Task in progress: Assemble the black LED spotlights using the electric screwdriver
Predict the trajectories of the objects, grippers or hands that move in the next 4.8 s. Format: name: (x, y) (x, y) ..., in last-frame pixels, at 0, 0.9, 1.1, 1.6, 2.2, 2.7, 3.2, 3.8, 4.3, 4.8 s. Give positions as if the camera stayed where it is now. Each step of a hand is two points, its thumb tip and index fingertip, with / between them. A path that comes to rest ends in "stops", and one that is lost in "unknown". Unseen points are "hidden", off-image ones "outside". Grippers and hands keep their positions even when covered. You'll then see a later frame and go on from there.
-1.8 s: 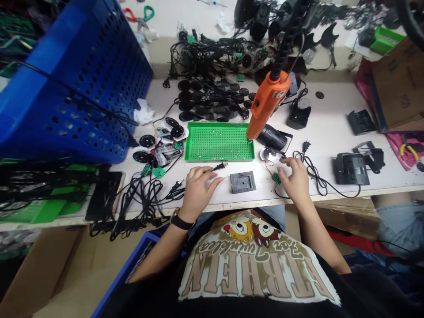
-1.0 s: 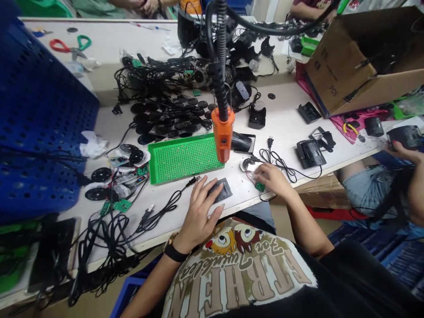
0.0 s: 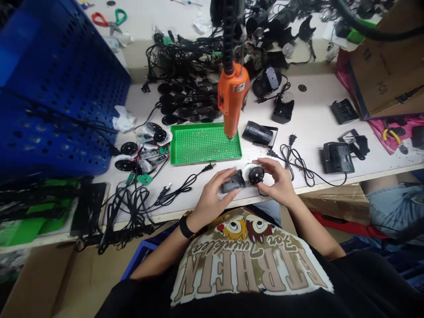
orange electric screwdriver: (233, 97) (233, 97) (233, 97) (233, 97) (233, 97) (246, 124) (280, 135) (282, 139) (283, 153) (283, 145)
white and silver LED module: (253, 175) (237, 186) (233, 186) (231, 183) stops
black perforated disc: (256, 175) (244, 187) (238, 185) (231, 182) stops
left hand: (238, 190)/(237, 168) (239, 200)/(236, 177) (236, 196)/(232, 175) (234, 192)/(228, 172) (229, 191)/(225, 171) (222, 194)/(217, 179) (228, 189)/(225, 173) (223, 189)/(220, 175) (228, 190)/(224, 175) (235, 189)/(230, 172)
right hand: (256, 180)/(257, 160) (245, 189)/(241, 174) (241, 191)/(238, 178) (238, 189)/(236, 177) (243, 162)/(252, 140) (234, 139)/(234, 124) (263, 148)/(273, 121) (284, 150)/(274, 127) (290, 161)/(280, 131) (258, 159)/(262, 144)

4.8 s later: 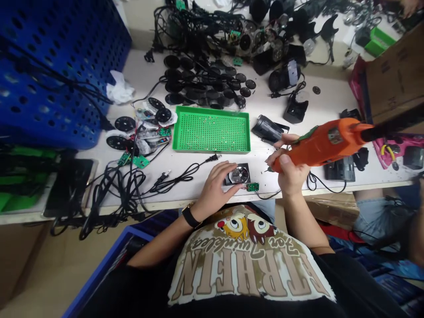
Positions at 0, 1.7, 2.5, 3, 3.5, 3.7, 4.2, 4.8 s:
orange electric screwdriver: (321, 146) (296, 187) (386, 143) (328, 105) (306, 110) (303, 98) (264, 93) (264, 93)
black perforated disc: (240, 175) (239, 175) (235, 149) (212, 139) (211, 155) (208, 138) stops
left hand: (242, 184)/(239, 166) (243, 182)/(240, 169) (238, 151)/(236, 144) (215, 140)/(210, 132) (214, 153)/(208, 146) (210, 139)/(205, 130) (225, 155)/(225, 149) (239, 189)/(240, 172)
right hand: (281, 156)/(284, 141) (251, 174)/(247, 159) (307, 135)/(311, 117) (283, 127)/(291, 108) (267, 135)/(272, 123) (264, 140)/(281, 116) (268, 182)/(265, 179) (263, 176)/(261, 171)

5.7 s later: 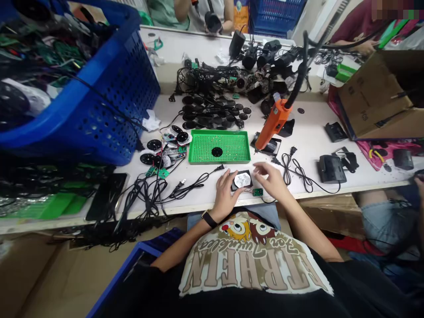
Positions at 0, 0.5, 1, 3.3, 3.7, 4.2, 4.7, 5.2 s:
orange electric screwdriver: (274, 123) (274, 123) (274, 123) hidden (276, 152) (285, 151) (287, 162) (283, 160)
left hand: (242, 186)/(237, 170) (248, 188)/(242, 170) (250, 182)/(249, 171) (241, 179)/(243, 171) stops
right hand: (253, 172)/(253, 164) (249, 181)/(243, 178) (254, 197)/(252, 196) unknown

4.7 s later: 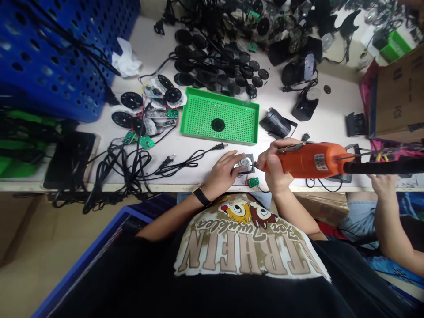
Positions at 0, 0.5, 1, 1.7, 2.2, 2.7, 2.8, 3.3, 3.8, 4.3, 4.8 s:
orange electric screwdriver: (307, 161) (301, 157) (329, 154) (289, 150) (293, 150) (282, 155) (283, 152) (317, 152) (303, 152) (292, 152) (299, 144)
right hand: (267, 156)/(271, 145) (262, 150)/(266, 146) (279, 150)/(284, 136) (242, 152)/(247, 143) (249, 151)/(254, 133) (237, 155)/(243, 138) (242, 154)/(250, 134) (286, 148)/(290, 132) (275, 148)/(282, 131) (261, 149)/(266, 135) (275, 145)/(284, 127)

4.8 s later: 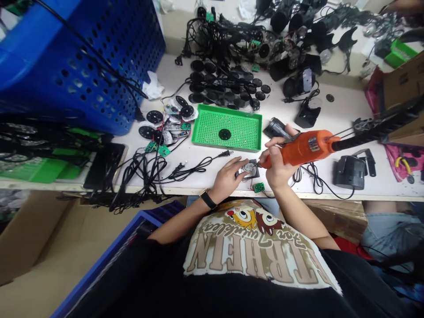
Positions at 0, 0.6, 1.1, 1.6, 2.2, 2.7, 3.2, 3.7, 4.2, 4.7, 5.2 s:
orange electric screwdriver: (301, 148) (307, 151) (308, 151) (350, 158) (344, 163) (346, 162) (317, 147) (311, 151) (304, 151) (296, 151) (291, 144)
left hand: (246, 171)/(249, 162) (250, 173)/(252, 160) (250, 172)/(252, 159) (253, 173)/(254, 174) (251, 176)/(252, 177) (253, 178)/(252, 178) (233, 170)/(238, 171) (235, 177)/(240, 176) (242, 184)/(246, 183) stops
right hand: (271, 147)/(280, 131) (277, 148)/(288, 130) (276, 149)/(285, 132) (308, 158)/(311, 141) (304, 160)/(306, 145) (304, 159)/(304, 146) (322, 162)/(300, 137) (268, 162)/(276, 150) (268, 154)/(265, 147) (259, 157)/(259, 150) (257, 151)/(261, 155)

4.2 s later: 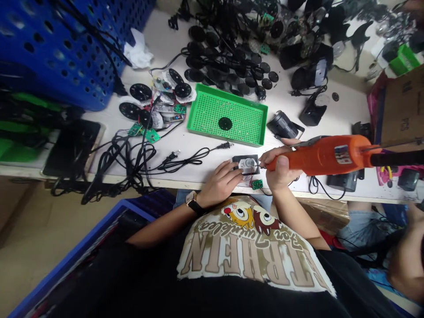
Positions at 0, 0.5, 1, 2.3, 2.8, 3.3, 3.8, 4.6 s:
orange electric screwdriver: (321, 155) (310, 153) (306, 145) (279, 149) (348, 161) (380, 199) (374, 178) (322, 153)
left hand: (241, 180)/(245, 179) (240, 181)/(245, 179) (240, 180)/(245, 179) (240, 180)/(246, 176) (242, 182)/(244, 181) (255, 188)/(255, 188) (255, 176)/(252, 163) (246, 167)/(251, 160)
right hand: (280, 154)/(275, 145) (268, 155)/(266, 147) (268, 149)/(267, 153) (244, 156)/(246, 152) (297, 160)/(290, 156) (321, 194)/(320, 174) (320, 171)/(316, 155) (281, 152)/(276, 150)

